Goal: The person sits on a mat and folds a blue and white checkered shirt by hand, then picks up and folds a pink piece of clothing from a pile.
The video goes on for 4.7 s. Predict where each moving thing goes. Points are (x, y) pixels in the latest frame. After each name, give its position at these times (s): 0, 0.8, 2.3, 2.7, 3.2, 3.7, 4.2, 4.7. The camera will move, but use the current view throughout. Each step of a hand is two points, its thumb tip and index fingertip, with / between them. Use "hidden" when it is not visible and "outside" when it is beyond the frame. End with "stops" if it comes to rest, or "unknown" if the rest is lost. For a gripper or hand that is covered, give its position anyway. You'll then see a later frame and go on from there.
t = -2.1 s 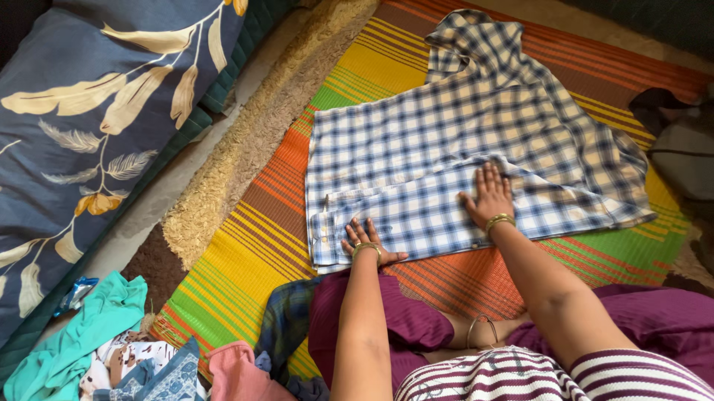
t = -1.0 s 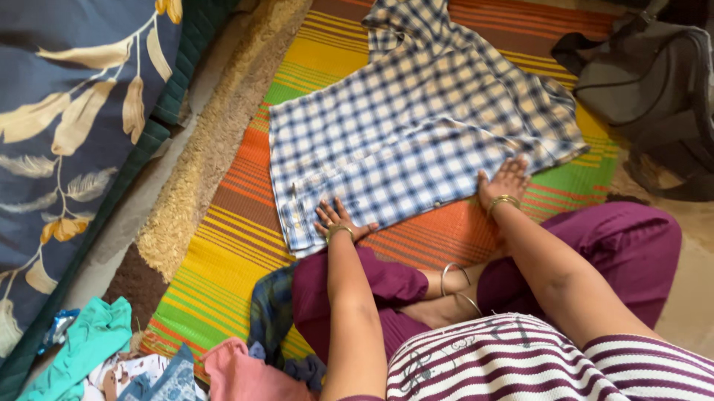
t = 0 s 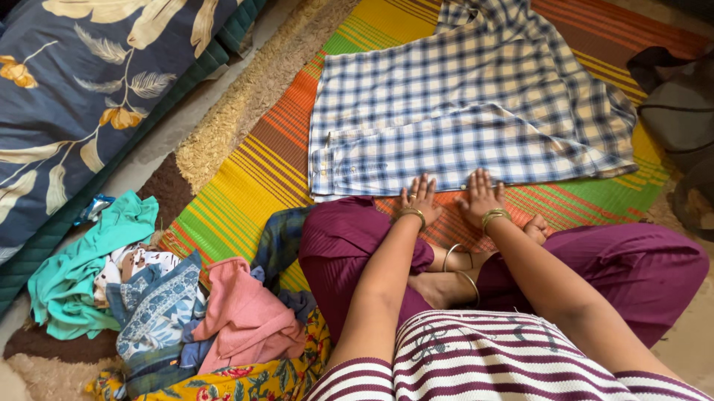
left hand: (441, 208)/(435, 177) (443, 209)/(421, 174) (447, 220)/(449, 198) (451, 214)/(430, 184) (420, 195)/(387, 182) (321, 169)/(312, 171) (322, 168)/(316, 164) (317, 173)/(311, 172)
right hand: (457, 194)/(472, 171) (460, 191)/(478, 170) (453, 201)/(458, 173) (448, 207)/(470, 174) (451, 210)/(470, 176) stops

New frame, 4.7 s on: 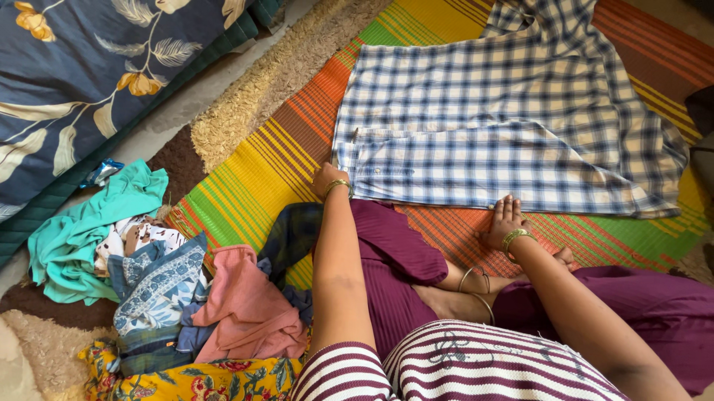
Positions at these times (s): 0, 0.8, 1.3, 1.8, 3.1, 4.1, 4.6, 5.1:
left hand: (338, 172)/(331, 170) (339, 172)/(334, 172) (339, 181)/(332, 176) (402, 171)/(384, 152) (423, 196)/(382, 157) (415, 201)/(374, 160) stops
right hand: (476, 232)/(501, 199) (476, 233)/(502, 201) (475, 233)/(501, 199) (475, 233)/(500, 199) (409, 188)/(402, 162) (511, 151)/(529, 133) (585, 179)/(617, 162) (470, 200)/(476, 174)

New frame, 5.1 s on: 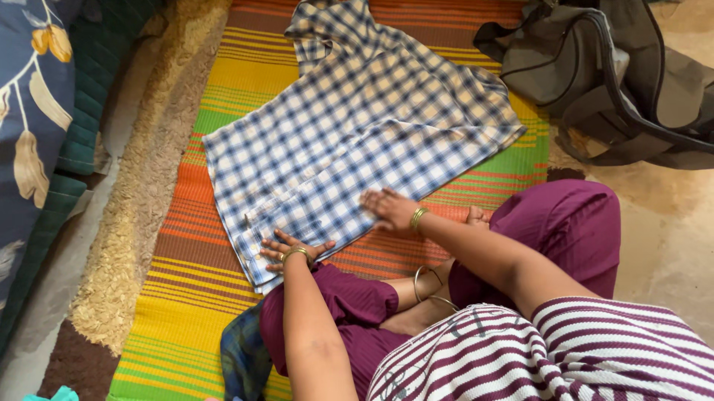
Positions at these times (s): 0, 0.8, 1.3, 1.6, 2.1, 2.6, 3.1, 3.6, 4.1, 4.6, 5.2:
left hand: (334, 243)/(274, 231) (333, 246)/(272, 234) (333, 246)/(272, 235) (330, 240)/(270, 228) (368, 240)/(357, 220) (393, 248)/(355, 225) (297, 234)/(279, 262) (246, 262)/(243, 265) (261, 267)/(257, 278) (259, 272)/(253, 282) (262, 266)/(252, 279)
right hand: (378, 218)/(369, 191) (445, 145)/(477, 135) (467, 134)/(503, 135) (464, 119)/(503, 120) (401, 236)/(391, 212) (402, 245)/(392, 214) (402, 247)/(391, 215) (400, 242)/(392, 212) stops

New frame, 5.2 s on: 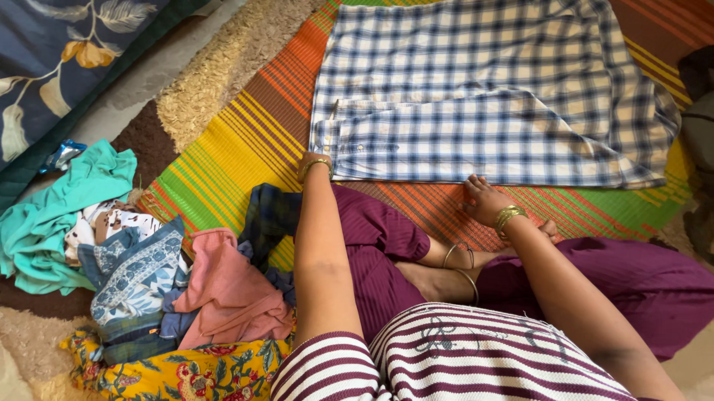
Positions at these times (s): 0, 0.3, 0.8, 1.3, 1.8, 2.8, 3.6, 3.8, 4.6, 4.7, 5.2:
left hand: (328, 154)/(313, 160) (327, 146)/(307, 150) (322, 150)/(312, 148) (322, 142)/(315, 147) (312, 144)/(310, 142) (415, 171)/(393, 140) (459, 204)/(448, 173) (441, 192)/(408, 172) (450, 195)/(423, 169) (456, 199)/(437, 170) (450, 210)/(450, 177)
right hand: (458, 206)/(467, 179) (458, 203)/(468, 175) (458, 203)/(466, 178) (464, 202)/(466, 178) (459, 204)/(466, 178) (512, 176)/(551, 171) (484, 206)/(507, 177) (505, 194)/(542, 179) (483, 192)/(508, 171) (475, 196)/(494, 174) (459, 197)/(475, 170)

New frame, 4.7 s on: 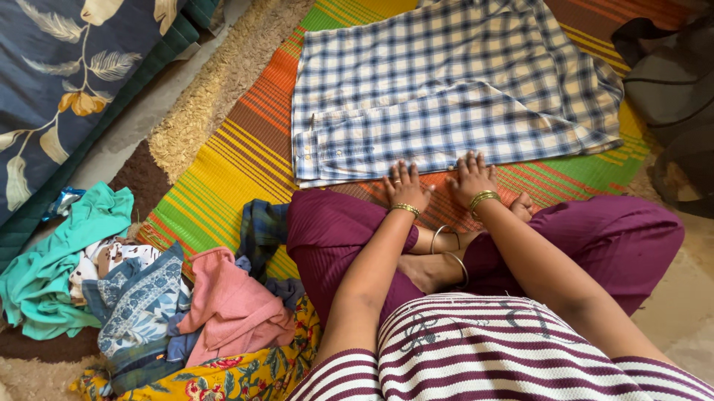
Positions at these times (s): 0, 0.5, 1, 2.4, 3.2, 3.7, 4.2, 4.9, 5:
left hand: (433, 184)/(412, 162) (430, 196)/(425, 166) (428, 189)/(415, 163) (434, 186)/(408, 146) (327, 166)/(286, 155) (308, 173)/(296, 181) (303, 176)/(294, 179) (303, 175)/(286, 170) (311, 166)/(294, 157)
right hand: (449, 177)/(463, 155) (435, 181)/(445, 155) (462, 157)/(478, 148) (433, 177)/(446, 152) (434, 185)/(445, 154) (431, 190)/(431, 158) (427, 191)/(430, 160) (427, 189)/(428, 161) (422, 185)/(430, 159)

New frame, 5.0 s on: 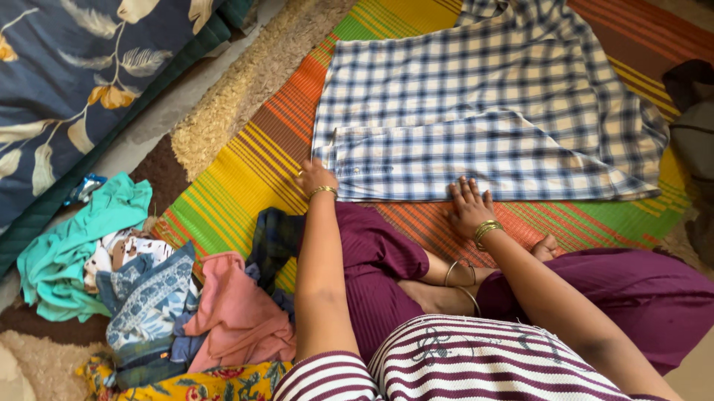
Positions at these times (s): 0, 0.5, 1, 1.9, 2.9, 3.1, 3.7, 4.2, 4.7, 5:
left hand: (330, 174)/(313, 162) (373, 179)/(348, 147) (378, 190)/(354, 147) (382, 191)/(352, 145) (379, 190)/(348, 144) (378, 190)/(347, 145) (379, 186)/(349, 141) (381, 188)/(353, 143) (409, 187)/(405, 168) (452, 220)/(453, 187)
right hand: (442, 210)/(453, 182) (498, 170)/(521, 152) (391, 186)/(387, 163) (529, 146)/(554, 129) (561, 144)/(600, 145) (599, 149)/(639, 161) (619, 143)/(657, 158) (621, 130)/(656, 148) (493, 169)/(498, 149) (469, 212)/(466, 188)

